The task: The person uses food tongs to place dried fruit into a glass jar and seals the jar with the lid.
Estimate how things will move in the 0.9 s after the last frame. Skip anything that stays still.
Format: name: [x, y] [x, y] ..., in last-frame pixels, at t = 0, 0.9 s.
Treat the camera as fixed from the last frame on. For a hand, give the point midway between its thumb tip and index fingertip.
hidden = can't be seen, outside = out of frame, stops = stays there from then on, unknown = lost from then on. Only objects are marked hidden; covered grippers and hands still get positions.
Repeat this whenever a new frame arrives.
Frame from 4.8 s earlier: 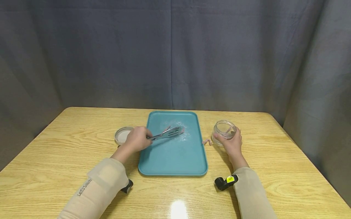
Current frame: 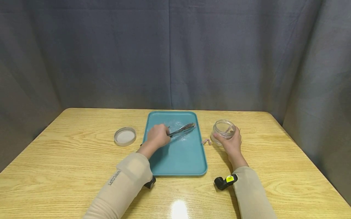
metal food tongs: [175, 133] [184, 118]
left hand: [169, 136] [177, 124]

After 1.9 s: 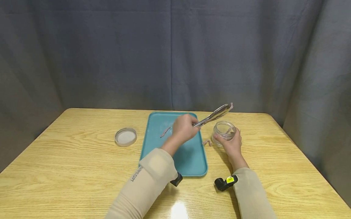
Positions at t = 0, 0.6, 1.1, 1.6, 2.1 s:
metal food tongs: [207, 119] [210, 127] [210, 131] [209, 130] [200, 126]
dried fruit strip: [231, 106] [233, 115] [233, 121] hidden hidden
left hand: [198, 127] [202, 132] [202, 135] [201, 135] [195, 132]

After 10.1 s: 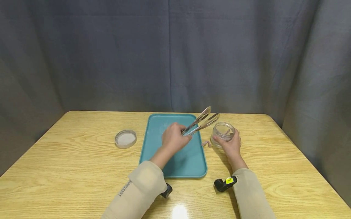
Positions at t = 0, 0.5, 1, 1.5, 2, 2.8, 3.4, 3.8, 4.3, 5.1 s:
metal food tongs: [195, 127] [186, 131] [185, 140] [187, 144] [187, 146] [187, 147] [185, 139] [190, 128] [201, 126] [207, 132]
curled dried fruit strip: [207, 144] [207, 144] [207, 144] [207, 144] [207, 144] [209, 145] [208, 133] [215, 121] [226, 119] hidden
left hand: [189, 132] [181, 136] [179, 143] [180, 148] [180, 148] [180, 150] [180, 143] [185, 133] [195, 132] [198, 139]

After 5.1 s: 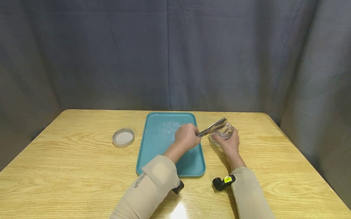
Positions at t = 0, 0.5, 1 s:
metal food tongs: [206, 131] [205, 131] [202, 124]

